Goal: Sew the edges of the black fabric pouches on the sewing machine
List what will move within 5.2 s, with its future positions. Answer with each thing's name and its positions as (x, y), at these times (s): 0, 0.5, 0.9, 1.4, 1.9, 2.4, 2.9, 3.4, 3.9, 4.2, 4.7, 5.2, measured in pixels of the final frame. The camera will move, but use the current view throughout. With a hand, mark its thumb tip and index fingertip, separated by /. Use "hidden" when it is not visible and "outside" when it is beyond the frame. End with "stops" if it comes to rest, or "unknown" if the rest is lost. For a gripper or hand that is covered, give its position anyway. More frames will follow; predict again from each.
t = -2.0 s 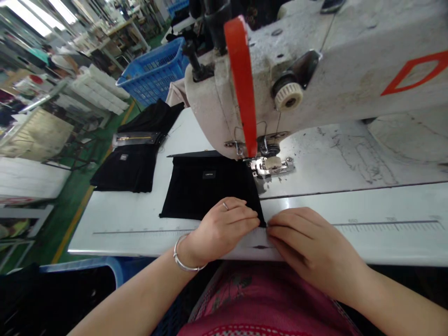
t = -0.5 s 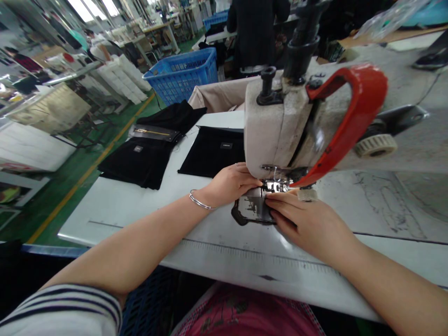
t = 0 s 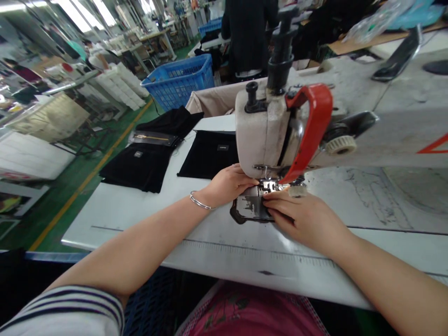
black zippered fabric pouch: (216, 156) (206, 168) (243, 269) (230, 255) (226, 229) (228, 251) (228, 243) (230, 243) (231, 242) (232, 244) (231, 241) (234, 254)
left hand: (254, 183)/(258, 185) (251, 179)/(254, 175) (250, 209)/(271, 200) (246, 195)/(264, 193) (212, 288)/(231, 264) (227, 316)/(253, 302) (178, 272)/(172, 249) outside/(273, 320) (259, 332)/(275, 325) (259, 335)/(273, 330) (256, 330)/(270, 328) (216, 291)/(245, 266)
right hand: (274, 212)/(265, 209) (286, 206)/(286, 201) (282, 205)/(274, 200) (276, 213)/(262, 203) (285, 262)/(279, 228) (261, 324)/(266, 324) (267, 320)/(267, 325) (265, 323)/outside outside outside outside outside

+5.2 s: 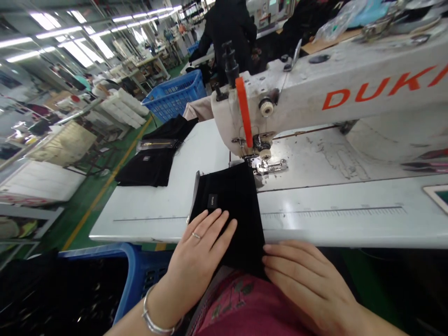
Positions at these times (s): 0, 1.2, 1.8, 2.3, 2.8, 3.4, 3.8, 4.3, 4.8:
black zippered fabric pouch: (228, 213) (225, 185) (222, 164) (220, 148) (219, 143) (214, 205) (221, 210) (217, 196) (219, 185)
left hand: (217, 241)/(238, 223) (251, 228)/(258, 225) (247, 197)/(254, 197) (245, 173)/(251, 174) (243, 166)/(249, 169) (243, 184)/(251, 177) (247, 186)/(255, 175) (260, 234)/(264, 209) (255, 213)/(259, 199)
right hand: (282, 284)/(265, 278) (267, 225)/(254, 223) (262, 201)/(252, 196) (260, 184)/(253, 180) (263, 181)/(258, 180) (273, 170)/(272, 168) (264, 184)/(253, 182) (276, 216)/(283, 227) (268, 196)/(256, 197)

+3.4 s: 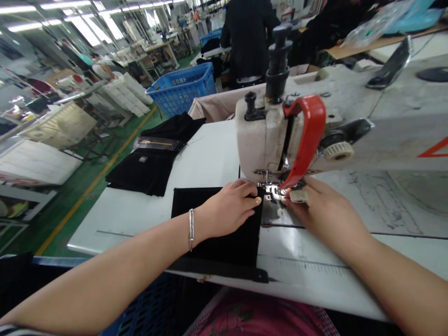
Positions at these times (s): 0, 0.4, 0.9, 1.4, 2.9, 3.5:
black zippered fabric pouch: (217, 233) (224, 241) (222, 224) (224, 209) (225, 177) (223, 170)
left hand: (254, 211)/(265, 203) (258, 214)/(270, 201) (275, 290)/(280, 253) (268, 256)/(273, 236) (261, 205)/(266, 206) (260, 194)/(263, 194)
right hand: (292, 197)/(290, 194) (280, 215)/(266, 209) (296, 265)/(305, 286) (285, 232)/(269, 231) (278, 214)/(271, 211) (278, 203)/(270, 199)

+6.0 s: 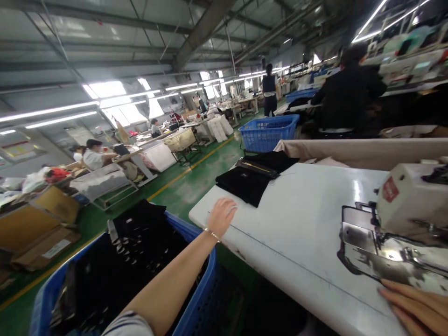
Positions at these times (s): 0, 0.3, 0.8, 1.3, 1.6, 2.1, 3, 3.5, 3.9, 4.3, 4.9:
black zippered fabric pouch: (252, 172) (251, 173) (272, 203) (308, 271) (304, 271) (301, 268) outside outside outside outside (313, 239)
left hand: (233, 210)/(234, 205) (253, 197)/(250, 193) (304, 220)/(301, 217) (317, 260)/(314, 245) (285, 225)/(284, 208) (318, 263)/(314, 245) outside/(362, 299) outside/(384, 324) (383, 328)/(385, 322) (393, 322)/(381, 313) (361, 228)/(357, 221)

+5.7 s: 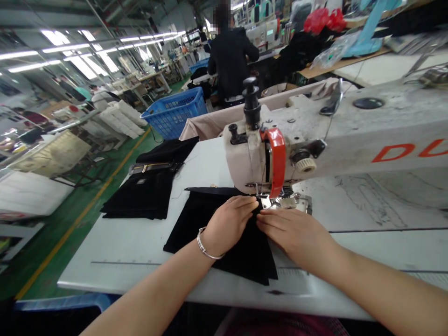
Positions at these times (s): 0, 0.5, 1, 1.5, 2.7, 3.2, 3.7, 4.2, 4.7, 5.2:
black zippered fabric pouch: (218, 231) (219, 229) (220, 232) (220, 228) (222, 231) (221, 227) (221, 228) (219, 222) (217, 201) (216, 183)
left hand: (253, 213)/(263, 205) (254, 213)/(264, 205) (260, 286)/(267, 235) (242, 256)/(253, 242) (263, 285)/(278, 280) (266, 284)/(277, 285) (266, 278)/(276, 276) (263, 272)/(273, 273) (256, 234)/(267, 235) (254, 204)/(261, 206)
right hand: (271, 231)/(257, 225) (272, 230)/(258, 227) (303, 221)/(283, 212) (285, 292)/(278, 273) (293, 306)/(280, 302) (297, 301)/(277, 286) (294, 302)/(278, 290) (292, 298)/(272, 278) (281, 258)/(266, 243) (276, 230)/(265, 216)

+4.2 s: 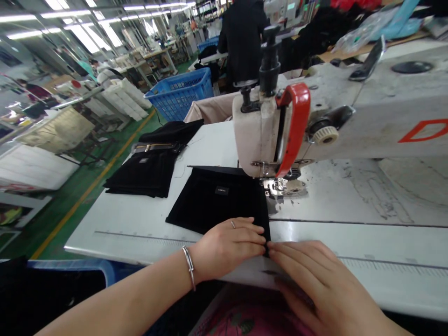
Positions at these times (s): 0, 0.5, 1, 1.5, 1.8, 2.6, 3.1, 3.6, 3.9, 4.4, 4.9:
black zippered fabric pouch: (219, 203) (218, 184) (218, 167) (218, 163) (217, 164) (206, 218) (235, 266) (237, 246) (219, 232) (234, 251) (232, 245)
left hand: (259, 254)/(269, 255) (255, 218)/(266, 220) (255, 190)/(262, 192) (254, 184)/(259, 186) (254, 184)/(258, 186) (247, 198)/(251, 179) (251, 210)/(266, 200) (252, 305)/(277, 258) (183, 260)/(196, 242) (207, 299)/(239, 279) outside/(276, 327)
right hand: (286, 278)/(268, 258) (278, 242)/(264, 227) (275, 216)/(265, 202) (275, 211)/(266, 206) (278, 210)/(270, 208) (287, 200)/(284, 198) (277, 218)/(262, 211) (279, 219)/(272, 218) (273, 233)/(267, 205) (273, 303)/(281, 309) (273, 333)/outside

